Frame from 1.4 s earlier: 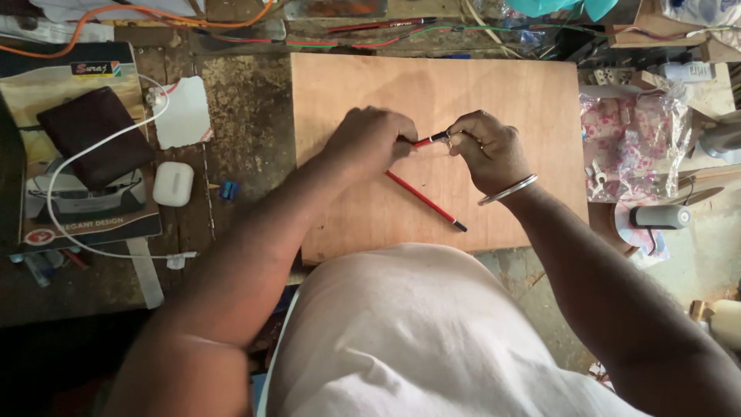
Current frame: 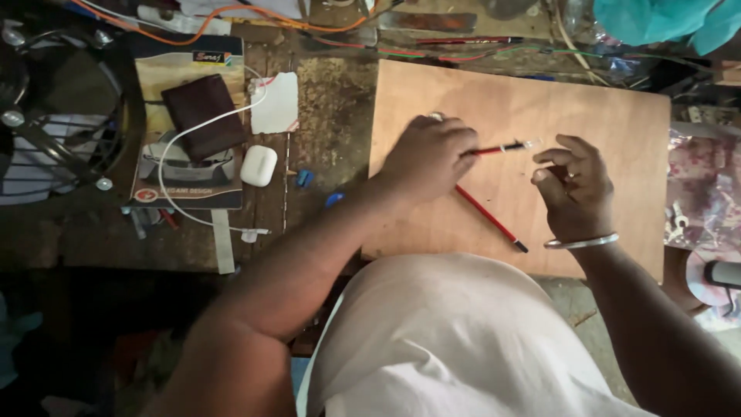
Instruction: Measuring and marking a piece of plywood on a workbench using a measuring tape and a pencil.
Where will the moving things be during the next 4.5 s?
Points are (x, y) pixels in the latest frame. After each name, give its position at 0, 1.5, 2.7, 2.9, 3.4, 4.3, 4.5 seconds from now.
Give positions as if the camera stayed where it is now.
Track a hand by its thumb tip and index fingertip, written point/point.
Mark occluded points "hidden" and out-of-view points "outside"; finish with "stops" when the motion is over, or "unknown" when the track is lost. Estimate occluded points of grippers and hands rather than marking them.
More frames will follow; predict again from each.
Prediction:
drawing compass with short red pencil: (500, 148) (298, 139) stops
long red pencil: (491, 218) (577, 207) (604, 162) (619, 162) (608, 165) (603, 164) (602, 162)
dark round tape measure: (335, 199) (327, 190) (397, 183) (388, 165) (378, 161) stops
left hand: (469, 167)/(462, 160) (344, 217)/(333, 177) (408, 195)/(401, 172) (391, 184)/(406, 154) (388, 178)/(394, 156) stops
right hand: (532, 175)/(539, 158) (568, 193)/(546, 197) (570, 191)/(564, 185) (600, 183)/(600, 184) (591, 183)/(591, 179) (585, 185)/(585, 180) (584, 185)/(586, 179)

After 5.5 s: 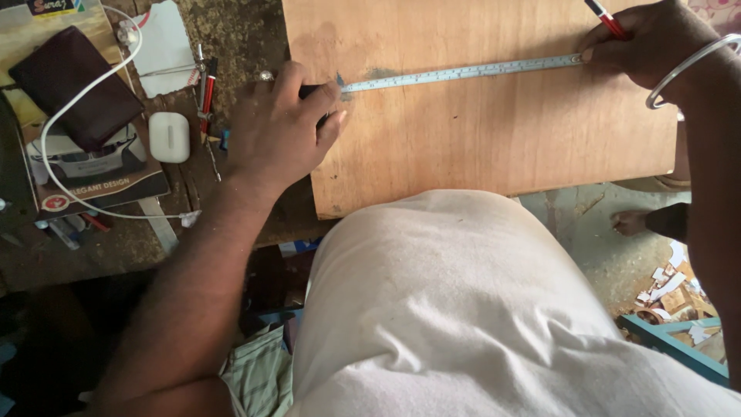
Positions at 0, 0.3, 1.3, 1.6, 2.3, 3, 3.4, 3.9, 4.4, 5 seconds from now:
long red pencil: (610, 23) (610, 23) (612, 25) (612, 27) (615, 26) (580, 46) (562, 47) (485, 76) (393, 136) (204, 45)
dark round tape measure: (315, 101) (315, 99) (314, 98) (315, 99) (316, 99) (317, 101) (312, 104) (284, 122) (257, 139) (257, 139)
left hand: (342, 123)/(328, 96) (337, 116)/(330, 91) (338, 114)/(329, 94) (338, 114)/(329, 94) (339, 115)/(328, 96) (331, 118)/(331, 96) (330, 127)/(331, 98) (344, 135)/(332, 107) (352, 158)/(364, 122) (200, 107)/(195, 114)
right hand: (590, 63)/(596, 56) (591, 62)/(596, 56) (591, 62)/(594, 55) (591, 63)/(593, 58) (593, 62)/(594, 56) (578, 65)/(585, 56) (561, 65)/(568, 58) (484, 101)/(479, 88) (404, 145)/(397, 139) (476, 94)/(471, 64)

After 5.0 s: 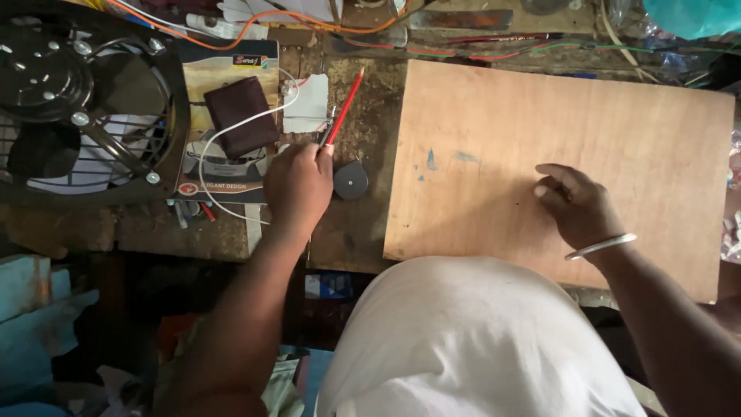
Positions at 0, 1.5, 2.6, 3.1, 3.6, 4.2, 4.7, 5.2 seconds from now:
drawing compass with short red pencil: (326, 127) (574, 165) (578, 160) (577, 160) (574, 161) (572, 164) (557, 167) (545, 171)
long red pencil: (344, 110) (362, 133) stops
left hand: (330, 148)/(323, 153) (539, 168)/(544, 165) (544, 156)/(545, 157) (545, 158)/(544, 158) (542, 159)/(541, 160) (542, 163)/(536, 163) (534, 168)/(525, 169) (523, 173)/(515, 169)
right hand: (540, 193)/(539, 170) (580, 171)/(576, 163) (577, 178)/(574, 176) (575, 177)/(575, 176) (576, 177)/(576, 174) (573, 178)/(573, 175) (583, 168)/(580, 164) (566, 175)/(567, 169)

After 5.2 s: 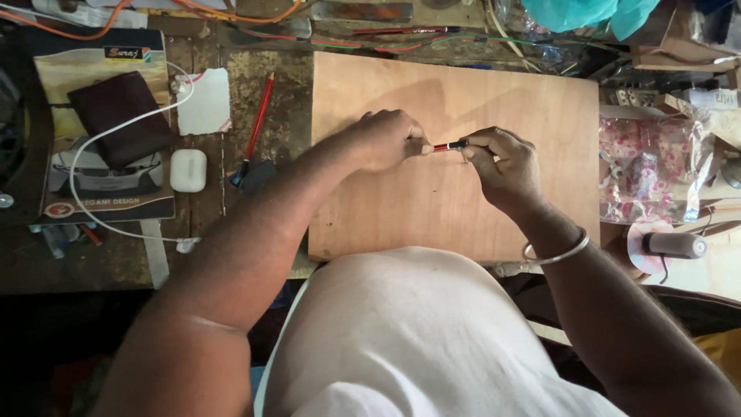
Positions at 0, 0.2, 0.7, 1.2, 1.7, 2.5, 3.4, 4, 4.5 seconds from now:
left hand: (429, 151)/(421, 149) (425, 152)/(420, 150) (424, 154)/(418, 152) (425, 154)/(418, 151) (421, 153)/(417, 150) (423, 155)/(417, 151) (416, 155)/(416, 153) stops

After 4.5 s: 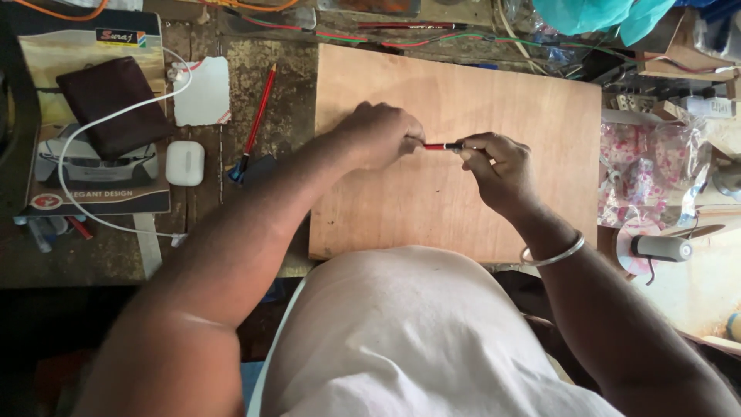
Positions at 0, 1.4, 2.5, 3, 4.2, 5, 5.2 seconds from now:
drawing compass with short red pencil: (441, 146) (459, 126) (522, 152) (521, 153) (522, 151) (423, 71) (294, 36)
left hand: (416, 156)/(418, 151) (444, 149)/(433, 147) (485, 154)/(488, 158) (486, 157)/(490, 160) (486, 157)/(489, 161) (397, 113)/(403, 106) (281, 61)/(278, 59)
right hand: (464, 154)/(460, 149) (476, 140)/(479, 138) (536, 165)/(537, 152) (534, 164)/(533, 160) (533, 155)/(534, 153) (568, 179)/(566, 163) (551, 189)/(552, 176)

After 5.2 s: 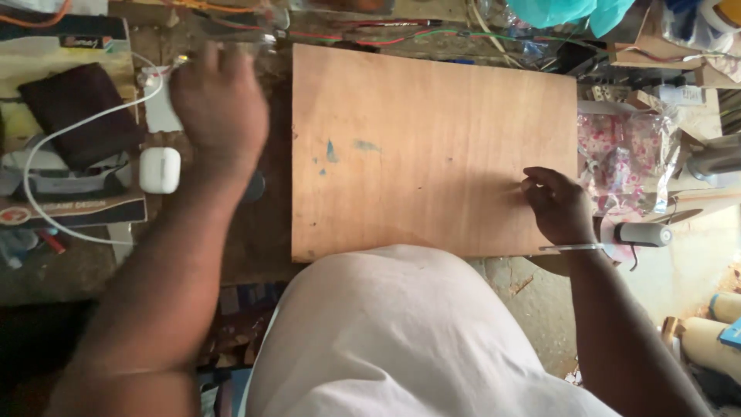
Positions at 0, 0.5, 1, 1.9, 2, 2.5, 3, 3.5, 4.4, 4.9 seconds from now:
drawing compass with short red pencil: (266, 41) (233, 49) stops
dark round tape measure: (254, 186) (244, 186) (221, 182) (296, 172) (261, 162) (257, 156) (260, 150) (255, 157) (261, 160) (261, 159)
left hand: (254, 67)/(251, 65) (263, 183)/(235, 156) (262, 187)/(228, 148) (330, 174)/(315, 156) (293, 153)/(276, 146) (282, 153)/(263, 150) (285, 152)/(264, 149) stops
right hand: (530, 184)/(531, 171) (524, 189)/(519, 173) (488, 202)/(483, 184) (494, 183)/(488, 172) (525, 166)/(521, 161) (522, 161)/(520, 157) stops

